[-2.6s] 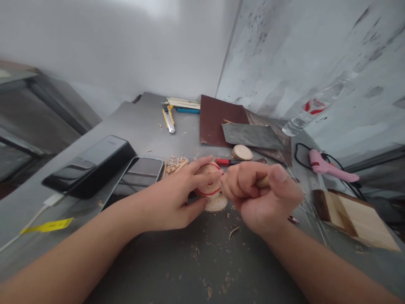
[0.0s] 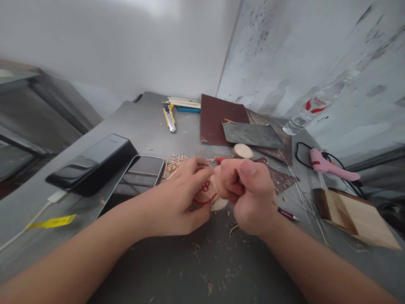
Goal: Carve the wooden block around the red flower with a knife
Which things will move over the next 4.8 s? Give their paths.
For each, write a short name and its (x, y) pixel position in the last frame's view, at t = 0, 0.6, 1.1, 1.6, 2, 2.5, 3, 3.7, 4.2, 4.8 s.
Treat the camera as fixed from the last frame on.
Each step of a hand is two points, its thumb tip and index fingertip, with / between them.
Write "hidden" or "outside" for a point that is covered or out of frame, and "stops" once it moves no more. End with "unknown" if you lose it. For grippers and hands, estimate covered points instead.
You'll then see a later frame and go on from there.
wooden-handled carving knife: (245, 171) (244, 170) hidden hidden hidden hidden (256, 180) hidden hidden hidden
left hand: (204, 207)/(214, 196) (204, 207)/(215, 195) (204, 207)/(216, 193) (205, 206)/(225, 180) (204, 206)/(218, 193) (204, 205)/(222, 184) (203, 207)/(214, 199) (205, 208)/(216, 206) (209, 207)/(221, 201) (204, 207)/(215, 204)
right hand: (242, 152)/(242, 195) (240, 144)/(241, 184) (241, 147)/(236, 187) (267, 147)/(268, 190) (247, 158)/(247, 197) (261, 161)/(269, 194) (254, 170)/(267, 192) (233, 180)/(247, 208) (261, 147)/(264, 184) (249, 160)/(253, 196)

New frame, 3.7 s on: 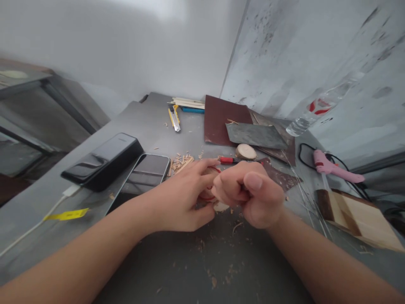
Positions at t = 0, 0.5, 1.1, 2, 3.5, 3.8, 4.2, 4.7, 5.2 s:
left hand: (210, 205)/(221, 203) (213, 205)/(225, 198) (208, 205)/(219, 202) (212, 205)/(226, 197) (210, 204)/(224, 197) (210, 202)/(225, 189) (207, 203)/(222, 198) (207, 203)/(219, 199) (208, 203)/(217, 200)
right hand: (240, 176)/(251, 204) (266, 146)/(268, 182) (254, 158)/(257, 193) (259, 182)/(263, 208) (254, 146)/(255, 183) (269, 133)/(269, 166) (276, 160)/(272, 191) (263, 156)/(268, 188) (254, 161)/(263, 195)

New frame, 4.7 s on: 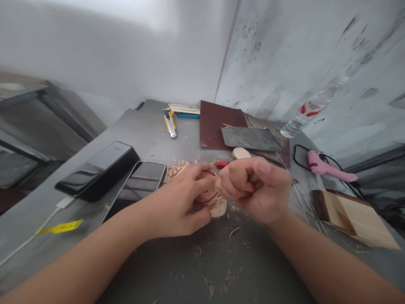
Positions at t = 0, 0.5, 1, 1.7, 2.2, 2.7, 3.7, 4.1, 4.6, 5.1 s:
wooden-handled carving knife: hidden hidden hidden (233, 183) (250, 199) (245, 194) (231, 197) (240, 198) (240, 193) (232, 195)
left hand: (202, 208)/(214, 204) (203, 208)/(212, 205) (205, 208)/(219, 201) (206, 208)/(220, 189) (200, 202)/(216, 175) (201, 212)/(220, 185) stops
right hand: (248, 162)/(257, 192) (240, 167)/(253, 199) (242, 143)/(247, 181) (233, 156)/(239, 182) (249, 201)/(263, 216) (245, 199)/(252, 214) (244, 201)/(246, 213) (242, 199)/(264, 210) (240, 195)/(261, 205) (240, 198)/(252, 214)

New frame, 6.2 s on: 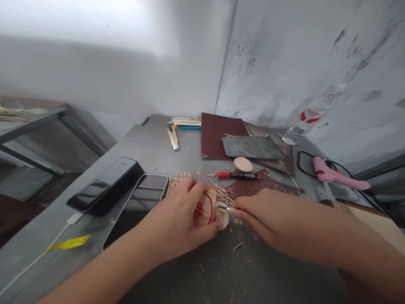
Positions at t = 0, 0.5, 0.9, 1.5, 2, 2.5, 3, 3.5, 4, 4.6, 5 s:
wooden block with red flower drawing: (204, 209) (207, 211) (209, 212) (209, 211) (208, 213) (203, 210) (203, 197) (211, 188) (205, 189) (193, 215) (192, 223)
wooden-handled carving knife: hidden (227, 211) (226, 212) (225, 214) (238, 197) (249, 207) (245, 199) (241, 194) (236, 202) (238, 232) (230, 234)
left hand: (221, 222)/(212, 198) (223, 221)/(205, 206) (221, 213)/(206, 207) (220, 217)/(207, 202) (213, 229)/(214, 196) (208, 221)/(210, 186) (218, 205)/(213, 179) (202, 170)/(214, 170) (220, 209)/(211, 166) (201, 174)/(218, 200) (204, 168)/(208, 202)

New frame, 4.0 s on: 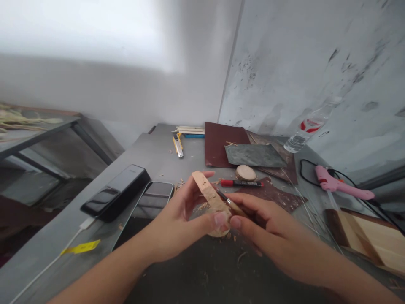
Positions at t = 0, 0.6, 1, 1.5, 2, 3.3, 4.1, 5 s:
wooden block with red flower drawing: (210, 197) (200, 222) (199, 230) (198, 228) (194, 223) (193, 194) (210, 205) (214, 210)
wooden-handled carving knife: (239, 210) (242, 239) (235, 241) (231, 244) (235, 240) (236, 229) (240, 216) (248, 202)
left hand: (225, 217)/(215, 175) (207, 184)/(222, 208) (210, 178)/(213, 210) (205, 176)/(223, 206) (210, 174)/(204, 211) (189, 179)/(197, 173) (207, 181)/(210, 187) (213, 194)/(219, 200)
right hand: (228, 213)/(215, 198) (239, 247)/(221, 255) (232, 248)/(212, 246) (233, 249)/(216, 249) (231, 246)/(225, 263) (225, 213)/(211, 208) (227, 215)/(220, 203) (240, 201)/(245, 203)

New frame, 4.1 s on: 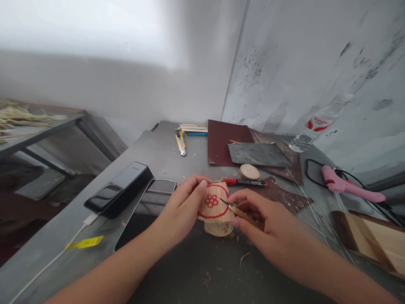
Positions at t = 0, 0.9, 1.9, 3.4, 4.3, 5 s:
wooden-handled carving knife: (244, 216) (254, 202) (242, 188) (224, 221) (226, 218) (227, 218)
left hand: (210, 179)/(213, 185) (217, 193)/(222, 199) (216, 223)/(226, 214) (213, 230)/(226, 194) stops
right hand: (230, 215)/(223, 202) (246, 201)/(250, 204) (241, 167)/(254, 206) (242, 175)/(253, 208) (252, 165)/(254, 204) (254, 165)/(260, 202)

